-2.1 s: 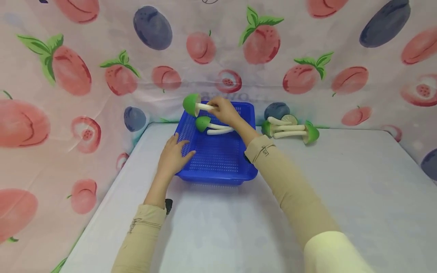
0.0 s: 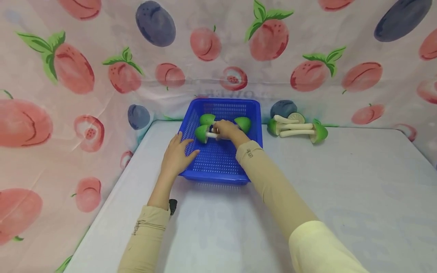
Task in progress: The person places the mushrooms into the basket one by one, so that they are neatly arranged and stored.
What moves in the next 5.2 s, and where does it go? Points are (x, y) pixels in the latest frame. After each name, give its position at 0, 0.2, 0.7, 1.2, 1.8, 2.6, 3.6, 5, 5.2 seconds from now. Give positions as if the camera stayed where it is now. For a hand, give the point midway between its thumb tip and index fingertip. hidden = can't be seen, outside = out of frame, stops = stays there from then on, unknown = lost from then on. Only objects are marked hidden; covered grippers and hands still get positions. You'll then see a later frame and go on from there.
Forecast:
right hand: (217, 137) (215, 134) (212, 126) (209, 106) (237, 96) (285, 110) (321, 127) (318, 130) (317, 132)

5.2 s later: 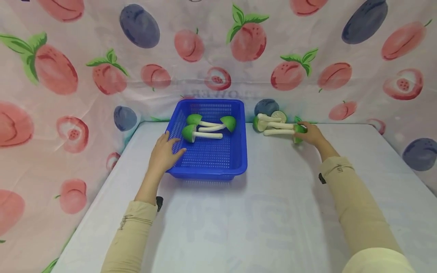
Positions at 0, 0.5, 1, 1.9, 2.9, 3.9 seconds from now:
green-capped toy mushroom: (289, 132) (292, 134) (297, 135) (286, 130) (251, 119) (224, 128)
right hand: (297, 128) (300, 130) (303, 133) (290, 131) (258, 121) (230, 128)

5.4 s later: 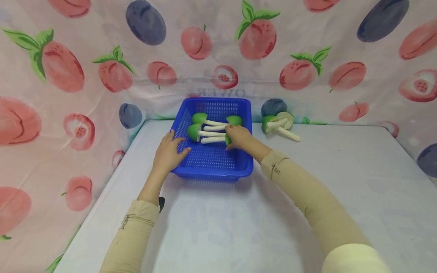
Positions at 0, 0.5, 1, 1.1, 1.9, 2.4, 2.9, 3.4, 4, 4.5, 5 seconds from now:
right hand: (228, 140) (226, 139) (222, 131) (221, 130) (231, 116) (251, 112) (268, 116) (275, 123) (274, 125) (272, 123) (277, 125)

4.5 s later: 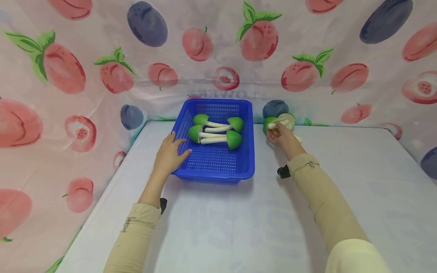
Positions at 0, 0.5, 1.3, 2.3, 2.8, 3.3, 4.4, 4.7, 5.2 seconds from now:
green-capped toy mushroom: (283, 122) (287, 124) (293, 122) (289, 113) (279, 106) (268, 100) (218, 115) (209, 128) (204, 146)
right hand: (274, 124) (278, 126) (284, 125) (284, 124) (278, 119) (267, 115) (229, 128) (222, 139) (220, 148)

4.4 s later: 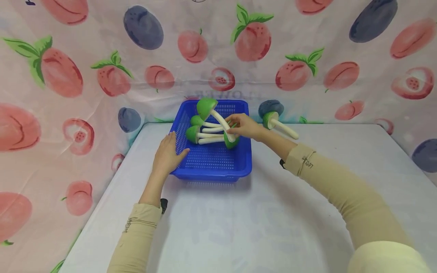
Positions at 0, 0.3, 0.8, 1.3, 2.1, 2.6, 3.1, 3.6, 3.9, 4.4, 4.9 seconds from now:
green-capped toy mushroom: (214, 114) (206, 128) (201, 146) stops
right hand: (226, 128) (220, 139) (218, 148) (214, 149) (214, 144) (214, 144) (212, 149) (212, 147) (212, 145) (211, 132) (223, 122)

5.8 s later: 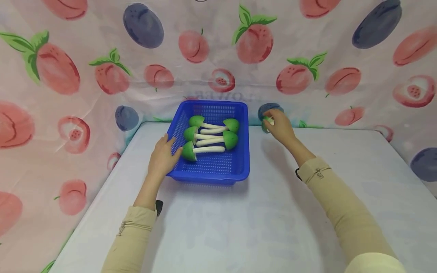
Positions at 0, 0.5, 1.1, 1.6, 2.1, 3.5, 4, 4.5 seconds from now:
right hand: (265, 118) (270, 119) (267, 121) (265, 123) (266, 120) (270, 114) (270, 112) (276, 113)

